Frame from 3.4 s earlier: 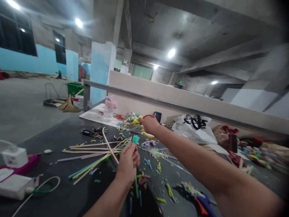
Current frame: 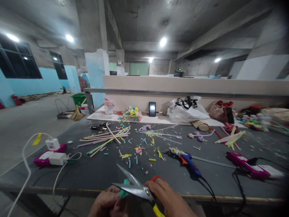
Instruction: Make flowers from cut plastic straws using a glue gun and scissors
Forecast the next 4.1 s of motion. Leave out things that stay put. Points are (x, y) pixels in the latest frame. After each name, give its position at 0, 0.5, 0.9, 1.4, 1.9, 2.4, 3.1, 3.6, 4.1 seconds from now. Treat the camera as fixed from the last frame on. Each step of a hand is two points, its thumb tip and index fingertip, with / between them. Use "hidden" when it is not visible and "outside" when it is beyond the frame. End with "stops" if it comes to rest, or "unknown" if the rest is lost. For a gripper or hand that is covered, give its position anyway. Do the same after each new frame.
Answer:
scissors with red and yellow handles: (146, 193) (145, 194) (146, 188) (145, 190) (142, 188) (143, 188) (140, 182) (139, 134) (135, 133)
mint green straw flower with stem: (124, 191) (125, 196) (127, 196) (122, 180) (123, 180) (122, 184) (120, 180) (114, 176) (108, 171)
left hand: (122, 194)/(117, 205) (123, 199)/(117, 211) (122, 197)/(117, 211) (119, 187)/(120, 200) (123, 189)/(125, 198) (121, 190)/(125, 194) (115, 189)/(117, 199) unknown
right hand: (160, 211)/(143, 189) (156, 210)/(144, 194) (154, 213)/(143, 195) (159, 208)/(142, 183) (155, 211)/(142, 184) (156, 208)/(142, 188) (153, 200)/(139, 184) (135, 134)/(137, 132) (120, 150)/(117, 144)

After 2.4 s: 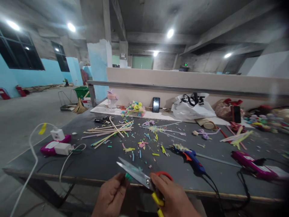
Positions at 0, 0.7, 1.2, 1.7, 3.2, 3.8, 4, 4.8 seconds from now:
scissors with red and yellow handles: (147, 181) (145, 176) (143, 129) (139, 128) stops
mint green straw flower with stem: (128, 177) (126, 173) (120, 168) (114, 164) (145, 175) (141, 178) (140, 177) (140, 176)
left hand: (127, 182)/(131, 187) (121, 181)/(123, 191) unknown
right hand: (161, 201)/(147, 181) (158, 194)/(145, 178) (139, 129)/(141, 126) (125, 143)/(121, 137) (148, 179)/(143, 191) (143, 187)/(138, 189) (142, 182)/(139, 189) (142, 181)/(141, 191)

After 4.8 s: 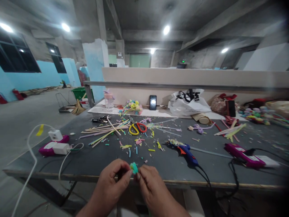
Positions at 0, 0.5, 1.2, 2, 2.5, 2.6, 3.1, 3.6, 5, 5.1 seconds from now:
mint green straw flower with stem: (134, 169) (134, 169) (134, 169) (135, 170) (137, 171) (139, 172) (136, 175) (135, 175) (135, 179) (135, 179)
left hand: (131, 171)/(130, 177) (131, 172)/(132, 178) (130, 169)/(130, 174) (132, 172)/(133, 178) (126, 169)/(129, 168) (126, 170)/(129, 165) (131, 175)/(131, 181) (131, 177)/(132, 183) (130, 178)/(131, 179) (130, 178)/(130, 180)
right hand: (136, 174)/(135, 183) (139, 175)/(138, 184) (141, 174)/(138, 182) (142, 175)/(138, 183) (140, 175)/(140, 187) (140, 175)/(139, 188) (136, 180)/(134, 191) (134, 179)/(135, 194) (137, 184)/(136, 198) (137, 188)/(136, 198)

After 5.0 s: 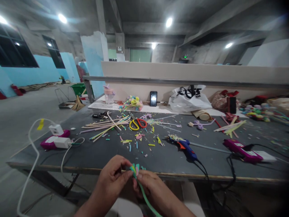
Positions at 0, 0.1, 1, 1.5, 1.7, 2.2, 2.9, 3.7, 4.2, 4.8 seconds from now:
mint green straw flower with stem: (135, 171) (136, 172) (136, 170) (136, 171) (136, 171) (132, 156) (128, 156) (133, 164) (135, 165) (136, 167)
left hand: (131, 171)/(132, 171) (130, 170)/(131, 172) (132, 172)/(132, 176) (132, 171)/(133, 181) (132, 172)/(134, 182) (133, 165)/(138, 167) (132, 161)/(133, 163) (136, 169)/(133, 180) (137, 170)/(133, 181) (136, 170)/(133, 182)
right hand: (137, 176)/(137, 188) (138, 179)/(137, 189) (136, 173)/(140, 187) (136, 172)/(141, 187) (135, 174)/(141, 189) (136, 162)/(134, 169) (139, 169)/(138, 174) (143, 166)/(135, 162) (141, 167)/(141, 171) (141, 167)/(141, 174)

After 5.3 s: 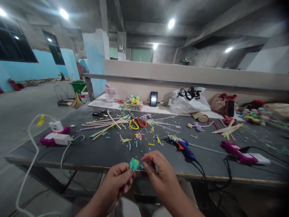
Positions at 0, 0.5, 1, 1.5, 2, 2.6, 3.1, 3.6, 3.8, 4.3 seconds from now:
mint green straw flower with stem: (134, 165) (134, 167) (134, 168) (132, 167) (133, 171) (133, 171) (137, 173) (135, 172) stops
left hand: (135, 169)/(132, 180) (134, 172)/(130, 181) (135, 171)/(131, 181) (130, 175)/(128, 178) (131, 177)/(129, 181) (131, 179)/(129, 181) (136, 176)/(138, 185) (136, 173)/(135, 184) (135, 173)/(133, 184) (134, 174)/(132, 186)
right hand: (145, 164)/(141, 164) (143, 171)/(138, 171) (141, 172)/(141, 178) (143, 170)/(138, 172) (141, 173)/(140, 176) (141, 174)/(139, 176) (139, 175)/(136, 171) (137, 173)/(134, 171) (142, 170)/(139, 162) (143, 174)/(140, 175)

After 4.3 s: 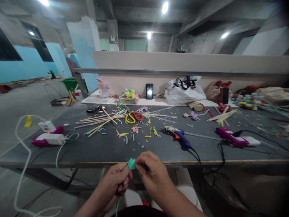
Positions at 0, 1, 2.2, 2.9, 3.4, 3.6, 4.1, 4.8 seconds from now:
mint green straw flower with stem: (131, 165) (130, 163) (129, 169) (129, 170) (122, 176) (123, 179) (126, 182) (129, 186)
left hand: (131, 166)/(130, 178) (131, 164)/(128, 177) (128, 172)/(127, 183) (128, 173)/(130, 179) (122, 179)/(120, 188) (123, 182)/(119, 193) (126, 184)/(122, 198) (128, 189)/(126, 202)
right hand: (140, 165)/(136, 167) (137, 165)/(135, 172) (136, 169)/(136, 173) (137, 174)/(137, 178) (140, 167)/(140, 172) (133, 174)/(133, 178) (132, 179)/(131, 182) (136, 181)/(132, 184)

